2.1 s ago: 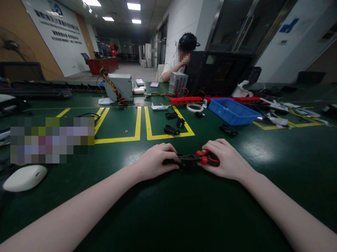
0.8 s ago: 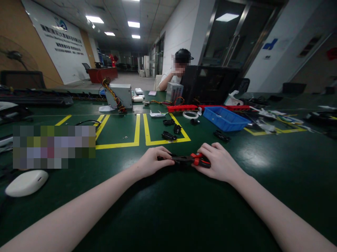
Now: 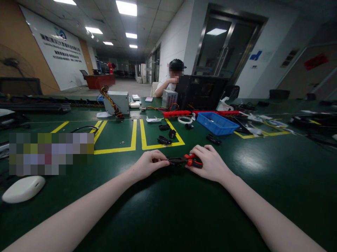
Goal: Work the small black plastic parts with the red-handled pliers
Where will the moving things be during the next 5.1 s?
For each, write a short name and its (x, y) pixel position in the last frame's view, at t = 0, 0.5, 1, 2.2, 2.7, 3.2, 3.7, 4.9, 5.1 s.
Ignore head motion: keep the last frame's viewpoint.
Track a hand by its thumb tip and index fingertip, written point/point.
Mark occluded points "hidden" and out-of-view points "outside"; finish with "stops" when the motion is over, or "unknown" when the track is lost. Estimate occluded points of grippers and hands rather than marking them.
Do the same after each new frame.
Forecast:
red-handled needle-nose pliers: (187, 160) (192, 157) (191, 158) (194, 158) (190, 162) (192, 171) (190, 173) stops
small black plastic part: (174, 162) (173, 168) (174, 169) (173, 174) (174, 172) (173, 175) (168, 175) (175, 177) (175, 177)
left hand: (169, 162)/(170, 164) (168, 167)/(169, 167) (168, 167)/(168, 169) (172, 174)/(171, 172) (170, 175)/(171, 173) (170, 175)/(170, 174) stops
right hand: (188, 165)/(191, 157) (193, 162)/(195, 154) (193, 163)/(195, 153) (197, 163)/(195, 154) (197, 165)/(189, 156) (189, 179)/(193, 167) (190, 178)/(192, 167) (188, 181)/(192, 169) (189, 180)/(194, 169)

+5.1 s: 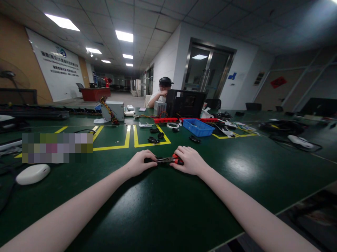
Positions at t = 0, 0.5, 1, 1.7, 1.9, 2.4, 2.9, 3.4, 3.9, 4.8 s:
red-handled needle-nose pliers: (172, 160) (173, 159) (173, 160) (173, 161) (173, 161) (175, 159) (177, 158) (178, 154) (174, 157) (174, 157)
right hand: (171, 164)/(175, 157) (172, 163)/(176, 158) (171, 164)/(177, 160) (172, 165)/(177, 162) (171, 166)/(174, 159) (181, 167)/(177, 152) (186, 159)/(181, 152) (185, 156)/(183, 148) (181, 159)/(180, 151) (181, 160)/(182, 153)

